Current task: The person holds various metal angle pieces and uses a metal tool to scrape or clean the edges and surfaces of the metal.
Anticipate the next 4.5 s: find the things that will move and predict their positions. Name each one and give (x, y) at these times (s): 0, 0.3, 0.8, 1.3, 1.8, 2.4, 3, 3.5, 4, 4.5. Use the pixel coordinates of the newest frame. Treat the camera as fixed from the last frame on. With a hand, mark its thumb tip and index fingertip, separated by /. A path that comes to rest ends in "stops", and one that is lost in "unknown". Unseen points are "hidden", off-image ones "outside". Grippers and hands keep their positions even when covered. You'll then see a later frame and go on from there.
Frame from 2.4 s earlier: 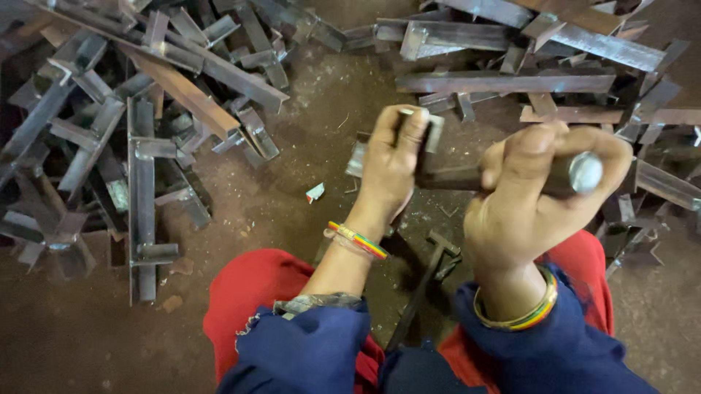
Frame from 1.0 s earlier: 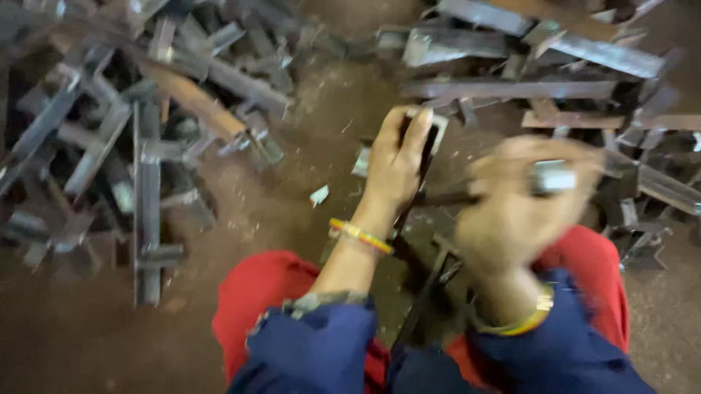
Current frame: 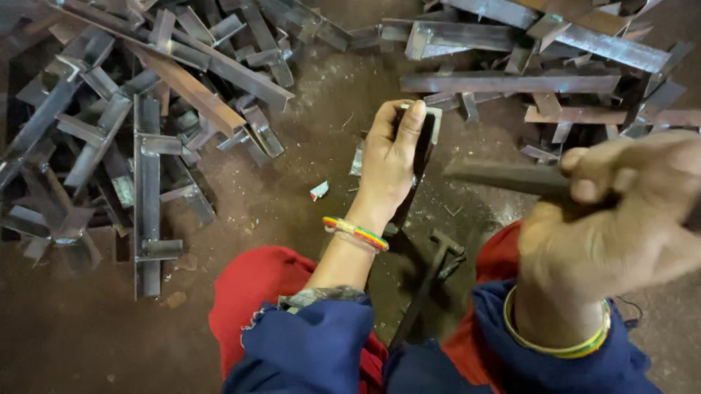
welded angle iron bracket: (415, 173) (415, 175) (416, 170) (409, 176) (415, 173) (418, 182) (414, 175) (410, 179) (417, 181) (441, 176)
steel chisel: (575, 186) (553, 185) (581, 196) (578, 190) (621, 191) (602, 194) (610, 203) (621, 208) (632, 210) (583, 183)
left hand: (415, 111)/(421, 117) (415, 110)/(419, 113) (416, 113)/(421, 120) (412, 109)/(414, 114) (414, 102)/(400, 111) (442, 122)/(431, 93) (412, 127)/(406, 92) (406, 145)/(394, 128) (424, 135)/(410, 122) (464, 109)/(456, 118)
right hand: (639, 166)/(641, 177) (618, 146)/(625, 159) (643, 175)/(652, 187) (660, 153)/(652, 168) outside/(696, 163) (694, 163)/(681, 168) (698, 179)/(692, 176) outside outside (658, 164)/(646, 172)

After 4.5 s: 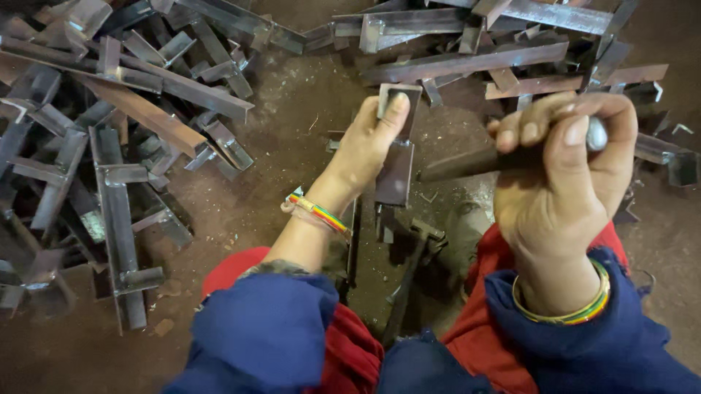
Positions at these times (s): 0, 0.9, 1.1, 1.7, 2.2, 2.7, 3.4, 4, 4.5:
welded angle iron bracket: (394, 166) (395, 149) (393, 151) (387, 146) (388, 147) (391, 142) (376, 142) (357, 148) (358, 149)
steel chisel: (513, 155) (439, 84) (485, 62) (412, 83) (414, 80) (471, 57) (413, 85) (401, 96) (409, 90)
left hand: (401, 97)/(403, 107) (388, 71)/(408, 84) (386, 74)/(406, 75) (370, 74)/(392, 76) (372, 66)/(389, 75) (375, 66)/(394, 75) (356, 71)/(378, 74) (327, 72)/(353, 75) (338, 71)/(362, 82)
right hand: (575, 127)/(567, 137) (478, 39)/(487, 40) (520, 8)/(529, 10) (420, 44)/(440, 34) (418, 51)/(442, 45) (458, 25)/(483, 9) (417, 58)/(441, 50) (406, 104)/(413, 64) (419, 92)/(443, 46)

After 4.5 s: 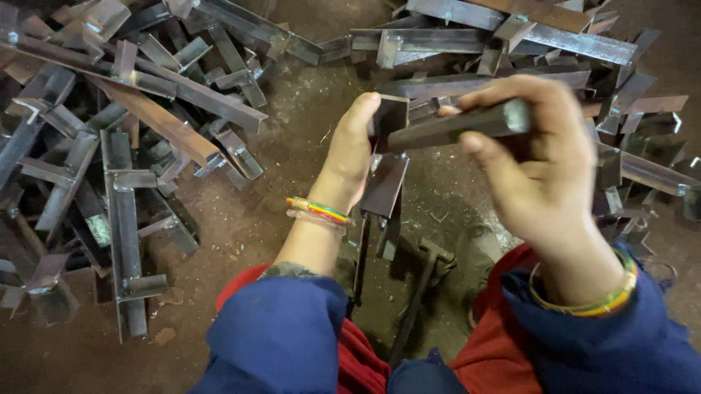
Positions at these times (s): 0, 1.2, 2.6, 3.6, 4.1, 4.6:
steel chisel: (458, 128) (437, 133) (493, 130) (434, 151) (459, 136) (482, 122)
left hand: (372, 96)/(395, 107) (372, 98)/(397, 109) (374, 93)/(396, 88) (368, 90)/(398, 102) (372, 90)/(396, 92) (371, 92)/(395, 90)
right hand: (469, 131)/(498, 88) (439, 132)/(468, 96) (502, 138)/(541, 110) (439, 150)/(470, 123) (466, 131)/(508, 107) (486, 126)/(524, 103)

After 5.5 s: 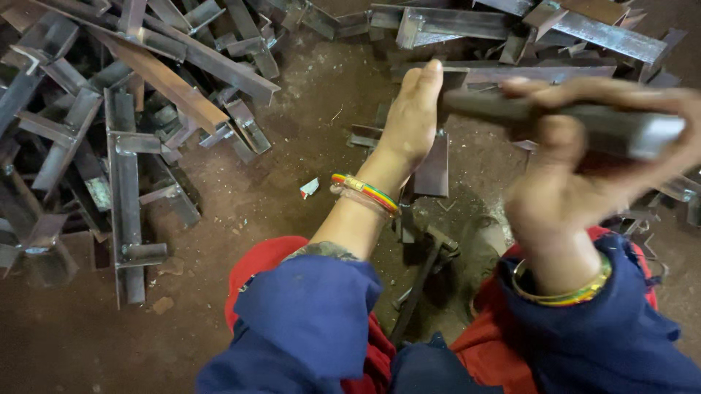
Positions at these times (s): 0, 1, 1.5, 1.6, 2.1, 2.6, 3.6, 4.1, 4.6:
welded angle iron bracket: (432, 156) (440, 153) (440, 149) (444, 150) (444, 151) (448, 155) (438, 158) (434, 156) (431, 155)
steel chisel: (561, 119) (529, 100) (575, 97) (571, 106) (520, 98) (572, 97) (510, 116) (524, 107) (507, 116)
left hand: (434, 61)/(442, 86) (433, 59)/(438, 75) (433, 55)/(438, 74) (438, 54)/(442, 67) (441, 56)/(446, 69) (451, 56)/(454, 76) (442, 62)/(454, 76) (431, 62)/(445, 77) (423, 64)/(440, 83)
right hand: (501, 111)/(561, 88) (549, 84)/(597, 58) (536, 92)/(600, 69) (527, 93)/(599, 75) (523, 94)/(577, 66) (542, 95)/(591, 66) (509, 103)/(562, 82) (532, 86)/(579, 72) (501, 109)/(538, 97)

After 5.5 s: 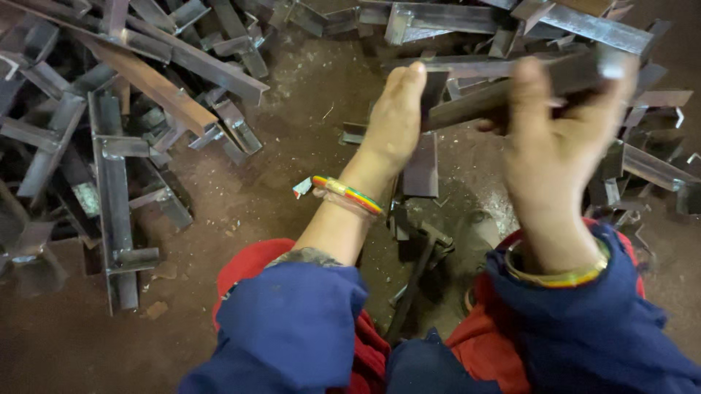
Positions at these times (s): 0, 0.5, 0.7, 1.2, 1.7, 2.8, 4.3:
steel chisel: (524, 91) (564, 84) (518, 100) (572, 98) (522, 105) (547, 96) (557, 86)
left hand: (415, 65)/(431, 81) (422, 70)/(431, 86) (411, 69)/(423, 85) (417, 72)/(431, 87) (425, 72)/(438, 93) (423, 73)/(428, 96) (407, 79)/(418, 97)
right hand: (529, 77)/(563, 74) (566, 77)/(591, 74) (530, 82)/(567, 79) (572, 82)/(601, 84) (556, 77)/(582, 76) (545, 77)/(588, 66) (574, 79)/(589, 71)

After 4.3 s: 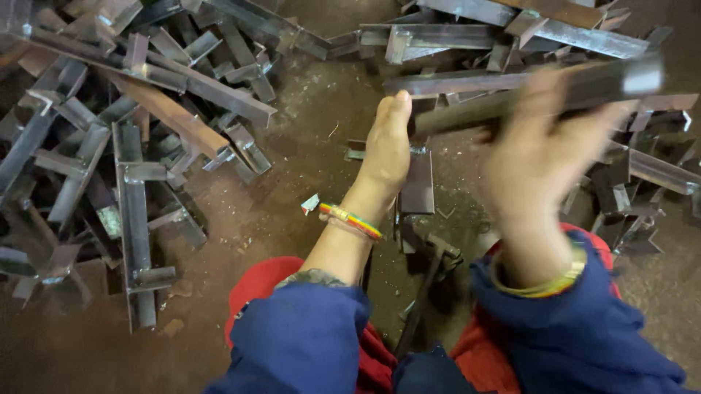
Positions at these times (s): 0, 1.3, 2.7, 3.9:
welded angle iron bracket: (416, 172) (405, 175) (409, 175) (384, 169)
steel chisel: (535, 101) (465, 114) (510, 117) (594, 151)
left hand: (399, 97)/(412, 113) (379, 106)/(401, 114) (384, 100)/(397, 108) (343, 84)/(361, 110)
right hand: (548, 94)/(564, 85) (451, 95)/(488, 80) (498, 107)/(539, 95) (646, 128)/(639, 124)

